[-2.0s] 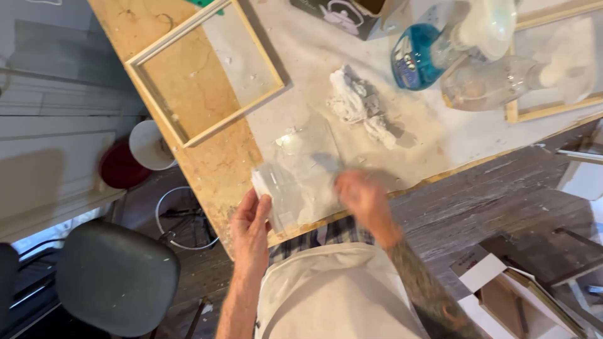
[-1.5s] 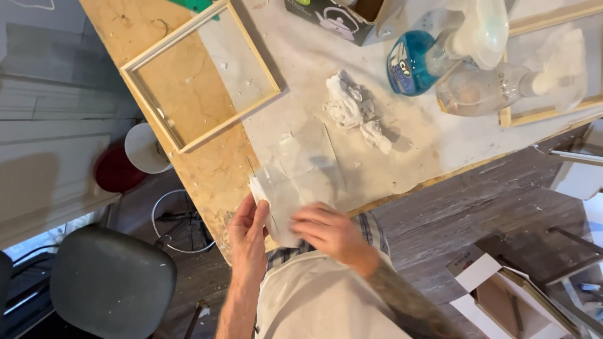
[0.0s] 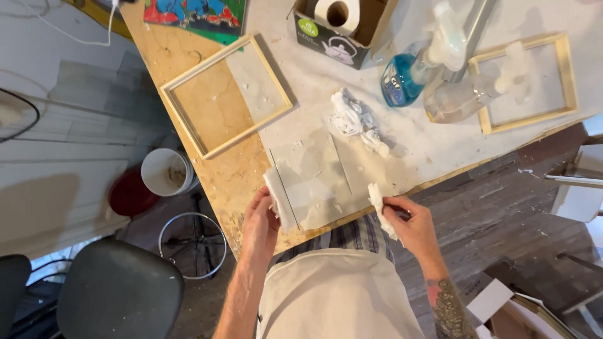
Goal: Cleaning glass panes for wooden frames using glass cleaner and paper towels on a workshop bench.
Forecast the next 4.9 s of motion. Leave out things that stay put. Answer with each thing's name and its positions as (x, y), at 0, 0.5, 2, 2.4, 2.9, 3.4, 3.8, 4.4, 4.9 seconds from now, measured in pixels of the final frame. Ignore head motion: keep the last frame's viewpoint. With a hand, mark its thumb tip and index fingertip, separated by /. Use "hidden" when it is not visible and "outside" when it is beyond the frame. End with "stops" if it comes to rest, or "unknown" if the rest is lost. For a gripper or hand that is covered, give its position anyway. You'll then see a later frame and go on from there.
clear glass pane: (309, 181) (314, 177) (123, 199) outside hidden hidden hidden outside outside
folded white paper towel: (277, 196) (283, 196) (140, 280) outside outside outside outside outside outside
crumpled white paper towel: (381, 208) (414, 175) (389, 152) (362, 137) (345, 133) (299, 103) hidden hidden hidden
left hand: (273, 198)/(277, 189) (274, 187)/(282, 182) (143, 297)/(133, 274) outside outside unknown
right hand: (381, 212)/(381, 201) (406, 172)/(396, 166) (391, 144)/(388, 141) (364, 127)/(357, 123) (352, 132)/(351, 120) (351, 98)/(393, 65) unknown

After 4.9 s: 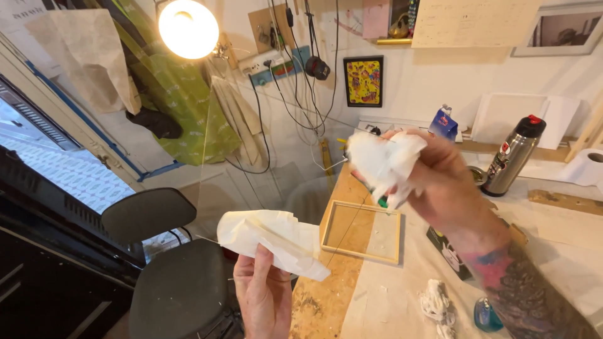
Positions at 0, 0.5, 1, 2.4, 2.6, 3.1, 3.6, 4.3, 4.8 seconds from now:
clear glass pane: (278, 174) (285, 183) (304, 194) (325, 230) (340, 233) (347, 237) (326, 226) (317, 206) (316, 201)
folded white paper towel: (271, 241) (276, 247) (277, 250) (294, 283) (303, 283) (304, 288) (292, 276) (282, 254) (265, 246)
crumpled white paper towel: (384, 164) (518, 87) (296, 207) hidden (360, 125) (326, 161) (511, 57) (246, 197) (253, 218)
left hand: (264, 248)/(264, 223) (271, 253)/(273, 231) (283, 257)/(282, 241) (289, 285)/(295, 272) (295, 288)/(305, 277) (299, 295)/(308, 283) (293, 283)/(299, 280) (290, 262)/(294, 259) (291, 272)/(288, 285)
right hand: (394, 166)/(387, 143) (501, 101)/(491, 109) (318, 241)/(290, 227) unknown

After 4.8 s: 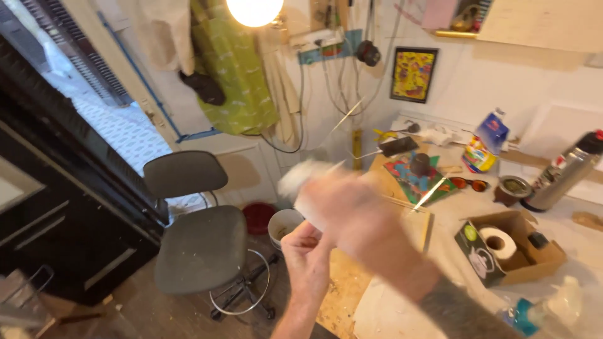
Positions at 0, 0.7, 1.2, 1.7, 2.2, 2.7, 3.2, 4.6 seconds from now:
clear glass pane: (367, 174) (336, 234) (346, 244) (475, 330) outside outside outside outside
folded white paper towel: (311, 209) (307, 249) (327, 250) outside outside outside outside outside
crumpled white paper towel: (307, 179) (425, 337) outside stops
left hand: (332, 238)/(328, 249) (305, 246)/(304, 241) (322, 245)/(318, 246) unknown
right hand: (331, 203)/(318, 190) outside/(426, 328) outside outside outside outside outside outside

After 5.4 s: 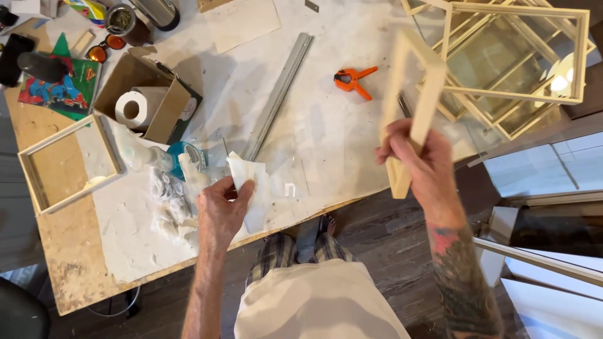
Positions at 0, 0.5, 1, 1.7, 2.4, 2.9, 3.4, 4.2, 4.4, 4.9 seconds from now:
clear glass pane: (273, 184) (274, 186) (273, 181) (274, 177) (274, 178) (300, 169) (320, 169) stops
folded white paper towel: (249, 186) (245, 194) (257, 187) (258, 175) (264, 170) (290, 172) (307, 201) (292, 215) (290, 219) (295, 219)
light wooden frame: (413, 108) (339, 156) (334, 161) (331, 162) (329, 161) (316, 165) (323, 167) (330, 166) (327, 167) (307, 160)
left hand: (251, 186)/(247, 183) (247, 190)/(243, 189) (258, 188)/(254, 187) (262, 183)/(258, 181) (267, 181)/(265, 178) (296, 174)/(288, 185) (308, 195)/(314, 197) (292, 212)/(292, 194) (290, 214)/(289, 194) (292, 214)/(299, 203)
right hand: (392, 136)/(390, 124) (386, 172)/(373, 188) (376, 185)/(366, 197) (373, 187)/(362, 198) (365, 188)/(354, 194) (334, 192)/(342, 166) (354, 181)/(356, 164) (368, 161)/(367, 162) (365, 162)/(366, 164) (324, 195)/(324, 186)

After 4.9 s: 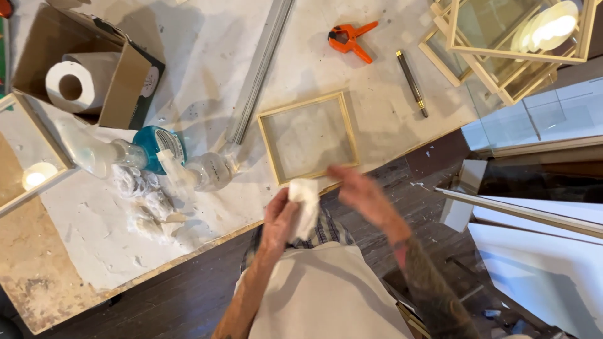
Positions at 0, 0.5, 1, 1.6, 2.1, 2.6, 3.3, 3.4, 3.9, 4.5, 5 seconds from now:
folded white paper towel: (303, 206) (380, 152) (355, 149) (368, 121) (351, 112) (364, 148) (354, 153) (354, 153) (357, 156) (349, 116) (348, 117)
left hand: (301, 202)/(304, 187) (281, 196)/(266, 174) (286, 187)/(271, 169) (289, 183)/(267, 165) (285, 182)/(268, 162) (287, 186)/(268, 162) (290, 185)/(268, 159) (290, 185)/(268, 159) (290, 186)/(268, 160) (283, 184)/(267, 155) (283, 183)/(267, 155)
right hand: (338, 180)/(333, 168) (380, 156)/(388, 154) (357, 158)/(357, 152) (368, 125)/(369, 124) (353, 122)/(351, 120) (365, 154)/(362, 148) (356, 165)/(360, 148) (355, 163)/(360, 145) (356, 159)/(360, 151) (345, 115)/(352, 110) (342, 114)/(349, 108)

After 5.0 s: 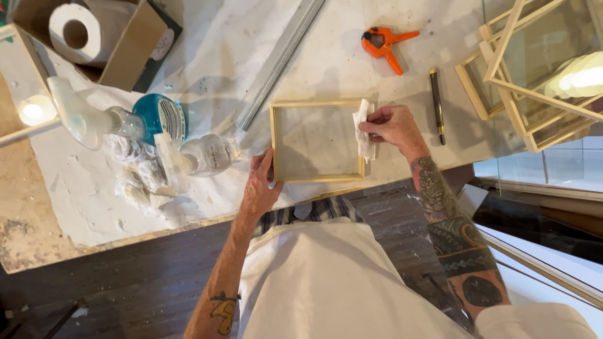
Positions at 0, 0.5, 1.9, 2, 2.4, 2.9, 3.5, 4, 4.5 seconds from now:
clear glass pane: (318, 140) (318, 140) (318, 140) (318, 140) (318, 140) (319, 142) (344, 140) (378, 161) (363, 160)
folded white paper towel: (364, 130) (365, 117) (361, 161) (362, 162) (362, 163) (364, 153) (360, 147) (418, 167) (392, 181)
light wooden frame: (318, 140) (318, 141) (317, 141) (318, 142) (318, 143) (319, 142) (342, 139) (377, 160) (362, 159)
left hand: (282, 181)/(271, 149) (282, 181)/(272, 148) (282, 179)/(272, 148) (282, 180)/(272, 148) (281, 180)/(272, 148) (277, 171)/(272, 153) (334, 163)/(329, 141) (402, 203)/(406, 191) (372, 211)/(380, 205)
right hand: (359, 126)/(367, 120) (359, 114)/(368, 108) (358, 161)/(369, 155) (358, 161)/(368, 155) (358, 160)/(368, 155) (362, 150)/(368, 147) (363, 147)/(358, 148) (421, 178)/(413, 173) (389, 191)/(386, 182)

